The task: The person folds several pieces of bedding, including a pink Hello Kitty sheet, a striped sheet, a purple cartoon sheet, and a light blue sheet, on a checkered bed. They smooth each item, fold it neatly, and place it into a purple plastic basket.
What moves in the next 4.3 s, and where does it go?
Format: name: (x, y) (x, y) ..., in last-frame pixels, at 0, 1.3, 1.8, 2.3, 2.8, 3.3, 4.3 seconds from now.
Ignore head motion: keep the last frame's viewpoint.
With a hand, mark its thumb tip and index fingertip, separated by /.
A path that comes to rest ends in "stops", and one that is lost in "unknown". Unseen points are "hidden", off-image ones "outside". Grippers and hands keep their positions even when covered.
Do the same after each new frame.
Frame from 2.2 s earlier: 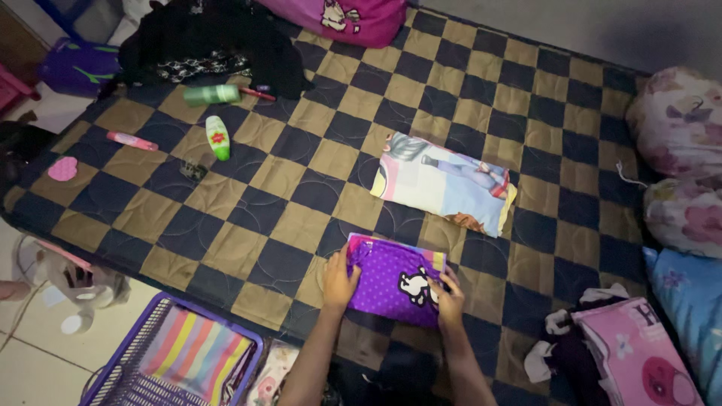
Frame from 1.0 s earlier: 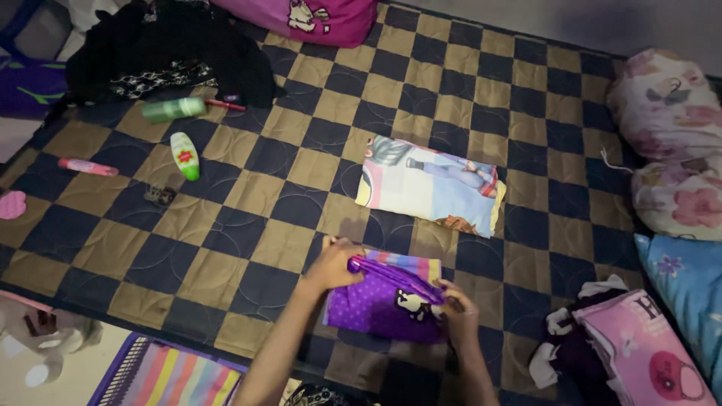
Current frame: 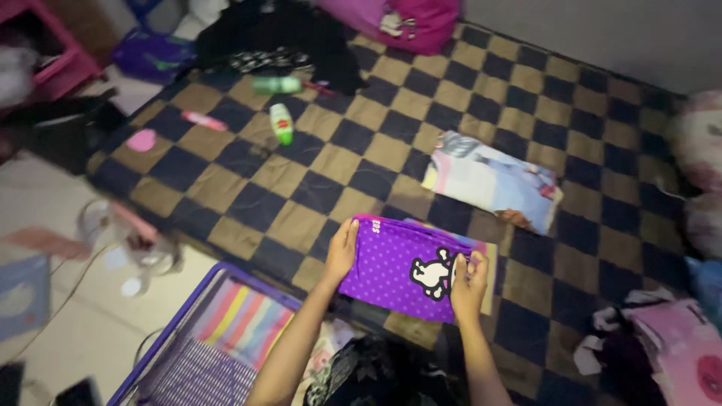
purple polka-dot cartoon sheet: (404, 270) (253, 318) (246, 315) (253, 316) (255, 316) (254, 317) (263, 326)
left hand: (355, 223)/(360, 224) (217, 308)/(218, 291) (277, 318)/(261, 286) (268, 311)/(243, 279) (278, 315)/(250, 302) (279, 334)/(254, 318) (385, 252)/(368, 233)
right hand: (461, 259)/(468, 254) (285, 324)/(289, 306) (262, 354)/(279, 306) (266, 351)/(283, 310) (286, 339)/(286, 311) (292, 339)/(290, 316) (475, 276)/(478, 265)

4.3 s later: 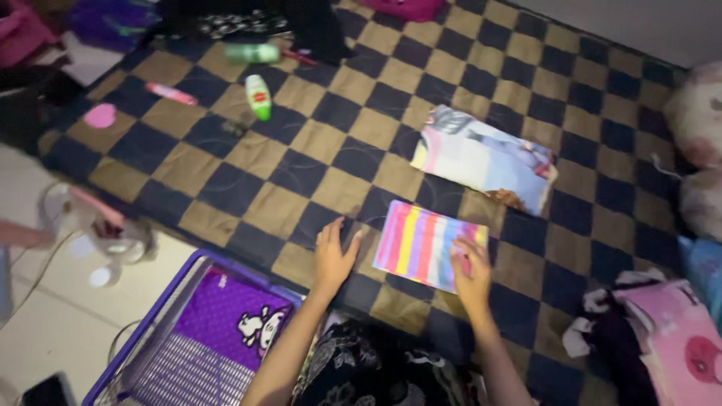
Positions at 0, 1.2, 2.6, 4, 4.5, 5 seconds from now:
rainbow striped folded sheet: (430, 247) (440, 245) (436, 248) (438, 245) (311, 259) (238, 309)
left hand: (360, 235)/(341, 216) (401, 217)/(394, 218) (430, 251)/(402, 207) (401, 227)/(389, 231) (258, 244)/(250, 246) (189, 288)/(184, 285)
right hand: (455, 256)/(457, 244) (483, 246)/(482, 242) (445, 258)/(479, 231) (484, 246)/(489, 241) (362, 261)/(366, 259) (285, 308)/(289, 310)

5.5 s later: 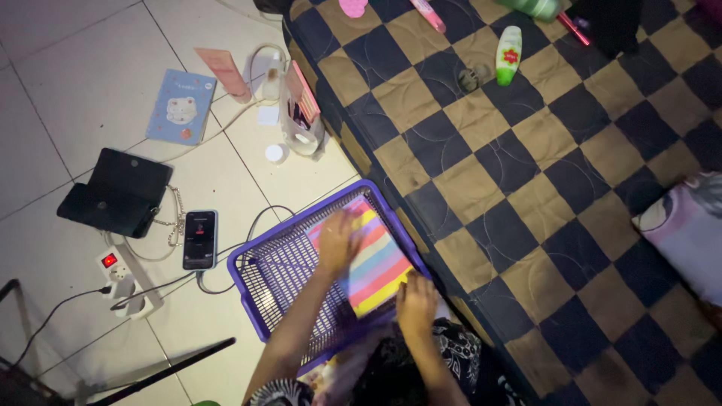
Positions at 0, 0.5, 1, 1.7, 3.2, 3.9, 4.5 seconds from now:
left hand: (365, 234)/(358, 215) (401, 269)/(384, 226) (381, 261)/(375, 224) (373, 262)/(351, 236) (361, 286)/(342, 254) (482, 293)/(474, 250) (587, 356)/(596, 308)
right hand: (401, 285)/(410, 275) (372, 296)/(399, 268) (369, 294)/(404, 265) (372, 293)/(405, 261) (412, 314)/(422, 285) (566, 372)/(600, 358) outside

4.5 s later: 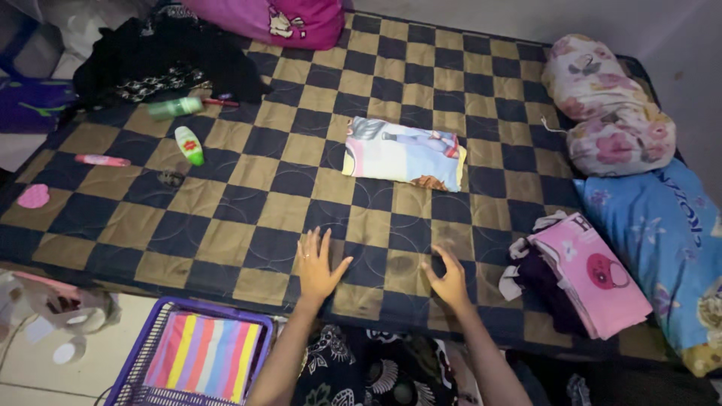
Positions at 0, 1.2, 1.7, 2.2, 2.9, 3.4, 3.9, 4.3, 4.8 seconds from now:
light blue cartoon-print sheet: (405, 153) (405, 153) (402, 167) (405, 175) (408, 182) (407, 185) (400, 203) (395, 231) (394, 255)
left hand: (351, 258)/(326, 230) (386, 136)/(371, 120) (379, 134)/(352, 132) (380, 134)/(365, 144) (372, 144)/(369, 160) (371, 148)/(374, 160) (362, 168)/(361, 182) (356, 199)/(355, 207) (354, 239)/(346, 235)
right hand: (424, 264)/(434, 246) (429, 145)/(445, 133) (436, 142)/(452, 145) (444, 151)/(446, 169) (447, 157)/(443, 172) (449, 161)/(446, 177) (441, 178)/(438, 197) (435, 207)/(435, 219) (430, 249)/(435, 247)

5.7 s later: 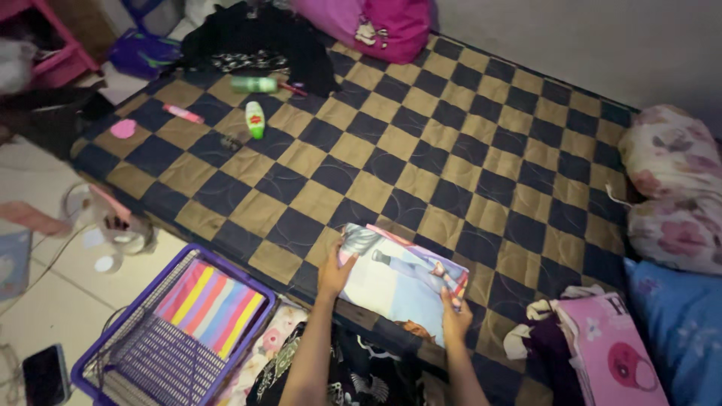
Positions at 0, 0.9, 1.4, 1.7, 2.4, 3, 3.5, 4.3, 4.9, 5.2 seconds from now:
light blue cartoon-print sheet: (400, 280) (318, 286) (200, 343) (174, 362) (167, 366) (173, 361) (170, 363) (174, 357) stops
left hand: (357, 256)/(341, 242) (254, 286)/(244, 278) (127, 332)/(117, 324) (120, 330)/(111, 316) (179, 347)/(142, 329) (188, 339)/(153, 323) (189, 357)/(166, 345) (192, 355)/(175, 339) (178, 314)/(156, 306) (183, 328)/(166, 316)
right hand: (444, 286)/(446, 288) (364, 266)/(367, 277) (247, 332)/(242, 341) (210, 367)/(204, 376) (209, 376)/(224, 366) (216, 382)/(208, 344) (200, 390)/(206, 351) (199, 348)/(181, 325) (201, 343)/(191, 324) (204, 345)/(186, 323)

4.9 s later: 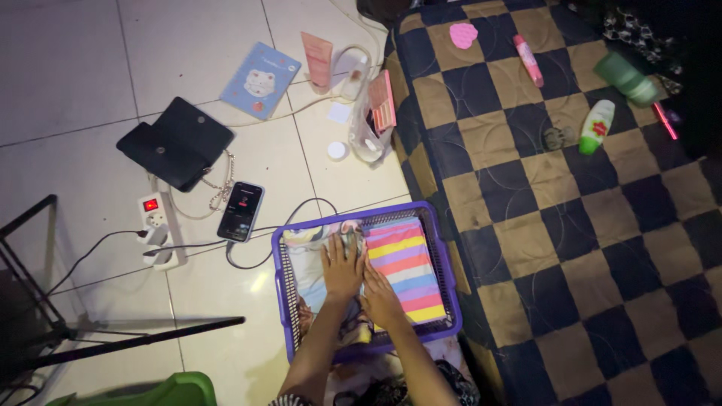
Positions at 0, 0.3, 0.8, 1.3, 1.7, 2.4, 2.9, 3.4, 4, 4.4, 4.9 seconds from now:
left hand: (364, 258)/(354, 236) (362, 277)/(358, 254) (334, 276)/(325, 253) (334, 276)/(325, 254) (333, 275)/(325, 252) (335, 277)/(326, 257) (346, 290)/(331, 267) (414, 295)/(406, 266) outside/(676, 387) outside outside
right hand: (361, 298)/(365, 272) (362, 301)/(363, 270) (362, 300)/(361, 270) (327, 264)/(324, 235) (369, 252)/(378, 228) (355, 310)/(366, 274) (381, 318)/(387, 287) (474, 347)/(484, 321) outside outside outside

